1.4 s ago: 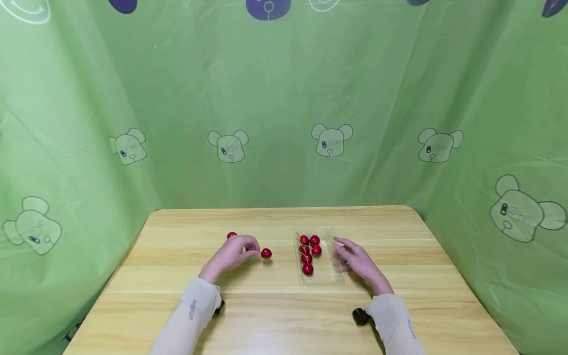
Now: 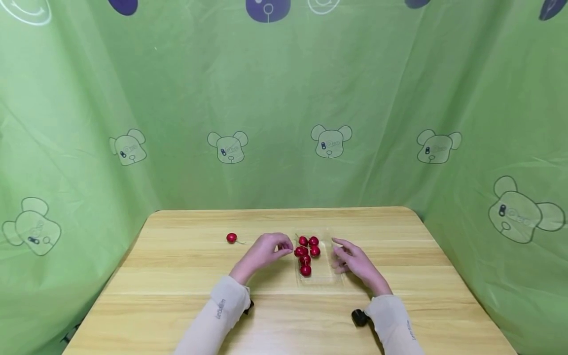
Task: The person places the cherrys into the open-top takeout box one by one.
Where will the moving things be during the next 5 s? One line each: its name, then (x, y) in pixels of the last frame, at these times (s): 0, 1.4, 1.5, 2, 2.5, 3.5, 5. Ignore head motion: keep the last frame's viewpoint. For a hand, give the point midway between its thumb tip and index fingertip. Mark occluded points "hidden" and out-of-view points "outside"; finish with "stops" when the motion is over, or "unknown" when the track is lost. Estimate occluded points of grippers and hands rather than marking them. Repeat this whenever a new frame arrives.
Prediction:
red cherry with stem: (300, 251) (315, 255) (315, 256) (316, 259) (316, 260) stops
left hand: (306, 249) (324, 251) (324, 251) (326, 253) (325, 254) (291, 234) (262, 240)

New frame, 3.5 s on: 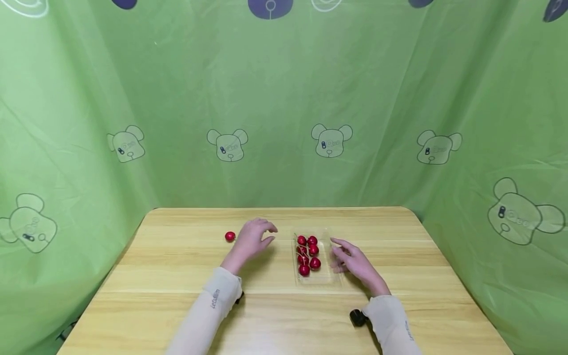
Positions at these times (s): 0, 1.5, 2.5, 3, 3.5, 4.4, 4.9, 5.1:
red cherry with stem: (230, 237) hidden hidden hidden (243, 245) (253, 241) (257, 242) (261, 240)
left hand: (290, 234) (261, 239) (256, 240) (256, 239) (262, 234) (262, 241) (263, 239) (266, 238)

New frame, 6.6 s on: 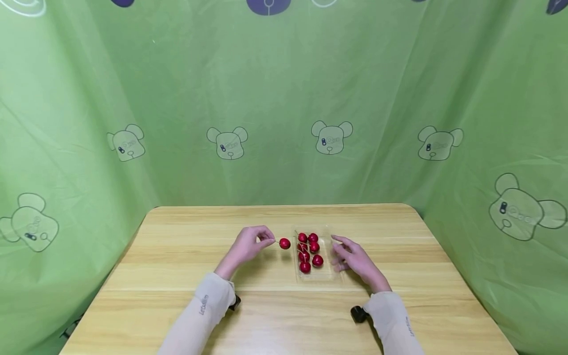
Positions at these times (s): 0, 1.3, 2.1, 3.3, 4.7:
red cherry with stem: (285, 244) (309, 258) (318, 266) (316, 270) (316, 271)
left hand: (289, 240) (313, 253) (322, 261) (322, 262) (317, 259)

